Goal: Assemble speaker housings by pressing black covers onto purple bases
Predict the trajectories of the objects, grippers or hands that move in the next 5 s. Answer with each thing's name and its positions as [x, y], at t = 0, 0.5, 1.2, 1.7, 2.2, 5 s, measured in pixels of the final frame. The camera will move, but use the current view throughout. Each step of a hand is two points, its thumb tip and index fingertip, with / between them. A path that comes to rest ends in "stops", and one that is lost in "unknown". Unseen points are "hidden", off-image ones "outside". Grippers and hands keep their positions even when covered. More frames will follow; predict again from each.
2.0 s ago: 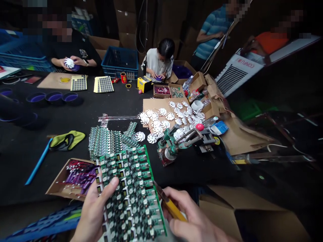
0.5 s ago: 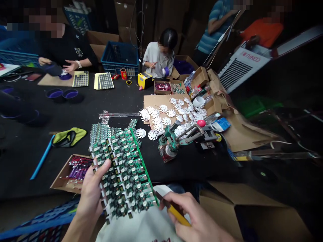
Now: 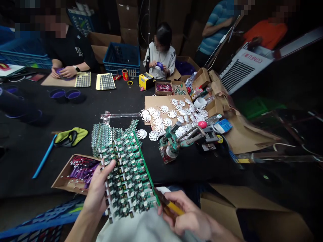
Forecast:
green circuit board panel: [128, 176] [109, 187] [140, 177] [154, 158] [162, 158] [182, 83]
yellow-handled pliers: [171, 206] [152, 177] [167, 167] [167, 167] hidden hidden
thin green edge strip: [147, 169] [143, 162] hidden hidden [142, 153] hidden
green circuit board strip: hidden hidden hidden [165, 158] [171, 163] hidden
left hand: [118, 161]/[117, 157] [102, 174]/[101, 172] [143, 162]/[142, 157] [157, 152]/[152, 148] [156, 149]/[156, 151] [190, 73]/[189, 76]
right hand: [180, 235]/[162, 214] [155, 182]/[153, 177] [164, 151]/[161, 147] [160, 157]/[157, 159] [171, 152]/[167, 151] [193, 85]/[192, 90]

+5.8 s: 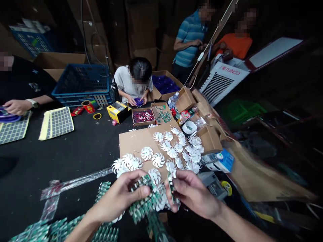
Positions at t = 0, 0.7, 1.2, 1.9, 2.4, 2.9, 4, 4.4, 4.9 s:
green circuit board panel: [145, 198] [148, 198] [150, 197] [141, 184] [137, 177] [125, 196] [149, 162] [154, 155] [141, 174]
left hand: [151, 186]/[151, 188] [156, 189]/[155, 182] [153, 190]/[157, 180] unknown
right hand: [172, 181]/[167, 187] [167, 167]/[161, 174] [157, 191]/[166, 190] unknown

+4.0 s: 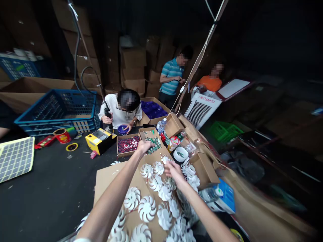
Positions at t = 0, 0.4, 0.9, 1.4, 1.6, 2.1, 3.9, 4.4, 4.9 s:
green circuit board panel: outside [138, 222] outside outside outside [110, 237] hidden hidden hidden
right hand: [165, 159]/[164, 162] [148, 230]/[149, 226] outside outside outside [148, 156]/[151, 155] [205, 192]/[196, 187] unknown

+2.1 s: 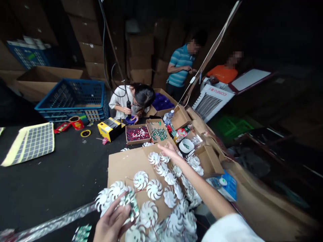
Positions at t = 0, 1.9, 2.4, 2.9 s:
right hand: [160, 143]/[162, 142] [219, 174]/[209, 169] unknown

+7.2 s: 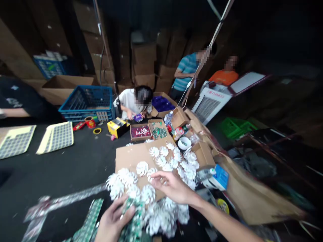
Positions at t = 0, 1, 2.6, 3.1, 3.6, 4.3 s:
green circuit board strip: [133, 219] hidden hidden hidden [125, 218] hidden

